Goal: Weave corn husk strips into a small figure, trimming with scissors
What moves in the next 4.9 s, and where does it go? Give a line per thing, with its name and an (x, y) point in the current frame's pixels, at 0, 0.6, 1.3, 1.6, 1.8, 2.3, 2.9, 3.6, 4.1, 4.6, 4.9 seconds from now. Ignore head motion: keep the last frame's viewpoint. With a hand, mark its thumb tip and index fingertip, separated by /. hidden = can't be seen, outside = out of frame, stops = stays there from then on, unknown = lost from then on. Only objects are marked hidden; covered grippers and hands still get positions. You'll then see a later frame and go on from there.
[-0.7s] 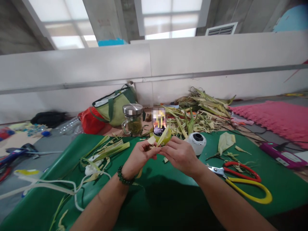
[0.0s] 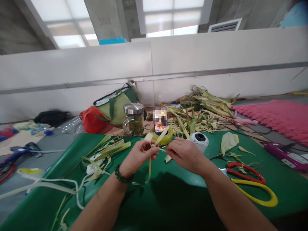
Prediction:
pale corn husk strips (small woven piece): (155, 146) (166, 154) (161, 149) (162, 154) (162, 155) (165, 155) (159, 148) (162, 150) (160, 150) (161, 153) (163, 163)
left hand: (164, 149)/(158, 146) (170, 155)/(168, 159) (167, 150)/(164, 155) (164, 151)/(161, 161) (166, 152)/(162, 162) (170, 155)/(168, 164) (166, 152)/(165, 148) (169, 158)/(171, 156) (166, 154)/(167, 159) (165, 156)/(165, 163) (163, 164)/(166, 169)
right hand: (166, 150)/(170, 155) (169, 140)/(173, 153) (163, 156)/(165, 161) (164, 154)/(168, 156) (162, 158)/(166, 153) (164, 150)/(170, 159) (162, 152)/(165, 155) (165, 152)/(160, 151) (165, 152)/(167, 154) (166, 154)/(162, 151) (167, 154)/(164, 160)

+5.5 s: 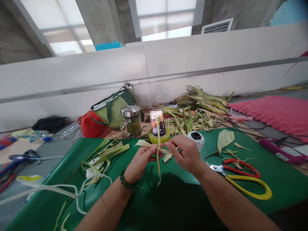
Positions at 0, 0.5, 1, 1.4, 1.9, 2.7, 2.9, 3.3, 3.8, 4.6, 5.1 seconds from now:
pale corn husk strips (small woven piece): (158, 149) (156, 145) (155, 146) (154, 145) (154, 145) (152, 144) (154, 144) (148, 142) (156, 146) (156, 147) (153, 146)
left hand: (161, 144)/(166, 147) (158, 142)/(161, 144) (158, 142)/(157, 142) (158, 143)/(156, 142) (157, 143)/(156, 144) (157, 142)/(155, 141) (154, 140)/(157, 141) (153, 139)/(152, 140) (160, 144)/(156, 144) (159, 143)/(157, 143) (158, 143)/(154, 142)
right hand: (167, 143)/(169, 150) (157, 152)/(163, 156) (156, 156)/(160, 163) (154, 156)/(159, 162) (159, 151)/(165, 157) (158, 152)/(162, 158) (159, 151)/(163, 156) (158, 154)/(163, 159) (153, 155)/(159, 162) (151, 155)/(157, 166) (157, 150)/(162, 157)

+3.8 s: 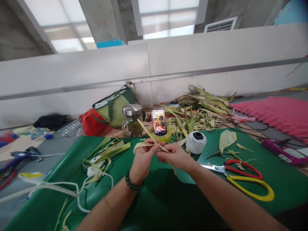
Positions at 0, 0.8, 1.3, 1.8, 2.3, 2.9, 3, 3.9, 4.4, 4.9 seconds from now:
pale corn husk strips (small woven piece): (158, 145) (158, 146) (155, 145) (156, 144) (163, 147) (159, 158) (161, 157) (157, 149) (155, 148) (153, 146)
left hand: (162, 144)/(158, 143) (161, 143)/(159, 142) (160, 142)/(156, 141) (162, 144)/(161, 142) (167, 150)/(166, 148) (170, 157)/(166, 159) (168, 156)/(166, 158) (164, 155)/(165, 151) (164, 150)/(165, 146) (160, 145)/(161, 145)
right hand: (155, 154)/(161, 161) (153, 154)/(158, 165) (159, 150)/(164, 157) (160, 148)/(165, 153) (166, 140)/(170, 145) (157, 160)/(157, 150) (156, 159)/(156, 158) (162, 149)/(159, 151) (162, 152)/(157, 153) (160, 155)/(157, 158)

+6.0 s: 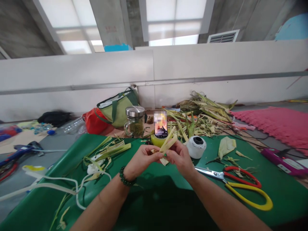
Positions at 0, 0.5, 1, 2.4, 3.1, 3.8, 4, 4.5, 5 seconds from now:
pale corn husk strips (small woven piece): (164, 148) (160, 147) (160, 145) (162, 146) (160, 149) (161, 148) (161, 149) (162, 150) (155, 159)
left hand: (168, 154)/(166, 156) (164, 148)/(160, 152) (164, 147)/(157, 151) (164, 146)/(160, 158) (167, 152)/(156, 149) (161, 154)/(155, 152) (160, 154)/(156, 153) (160, 158)/(158, 134) (168, 160)/(169, 150)
right hand: (163, 150)/(164, 149) (161, 146)/(159, 149) (161, 144)/(164, 156) (168, 144)/(171, 144) (162, 153)/(161, 157) (164, 153)/(166, 160) (164, 153)/(166, 161) (162, 153)/(158, 152) (160, 157)/(154, 153)

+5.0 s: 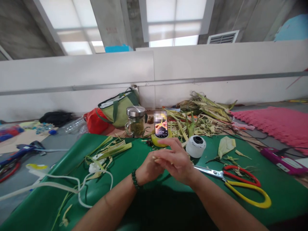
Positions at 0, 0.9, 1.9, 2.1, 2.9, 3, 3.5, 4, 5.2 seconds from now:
pale corn husk strips (small woven piece): (156, 158) (168, 150) (163, 146) (163, 145) (160, 147) (160, 147) (159, 146) (162, 145) (172, 147)
left hand: (169, 159)/(169, 150) (172, 154)/(172, 145) (159, 141)/(154, 150) (155, 138)/(155, 145) (162, 140)/(166, 149) (165, 145)/(167, 151) (161, 141)/(162, 150) (169, 155)/(165, 149) (169, 155)/(168, 148)
right hand: (161, 156)/(156, 152) (178, 134)/(176, 140) (170, 140)/(173, 150) (170, 139)/(174, 148) (167, 143)/(166, 136) (166, 144)/(165, 139) (168, 147)/(165, 145) (162, 149)/(165, 151) (169, 147)/(175, 152)

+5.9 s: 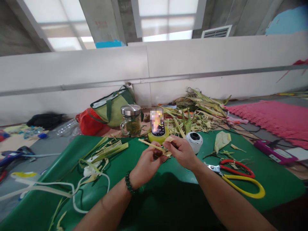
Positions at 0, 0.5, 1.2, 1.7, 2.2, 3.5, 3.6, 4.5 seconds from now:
pale corn husk strips (small woven piece): (164, 150) (162, 148) (163, 151) (161, 150) (161, 150) (160, 150) (163, 156) (159, 158)
left hand: (169, 156)/(164, 158) (164, 146)/(157, 160) (166, 148)/(164, 161) (159, 143)/(163, 156) (162, 145)/(162, 160) (164, 150)/(165, 158) (167, 153)/(168, 161) (162, 153)/(159, 160)
right hand: (163, 143)/(167, 150) (166, 146)/(162, 145) (170, 146)/(164, 147) (168, 147)/(165, 147) (167, 140)/(165, 147) (159, 151)/(164, 147) (162, 147)/(165, 152) (163, 150)/(165, 154)

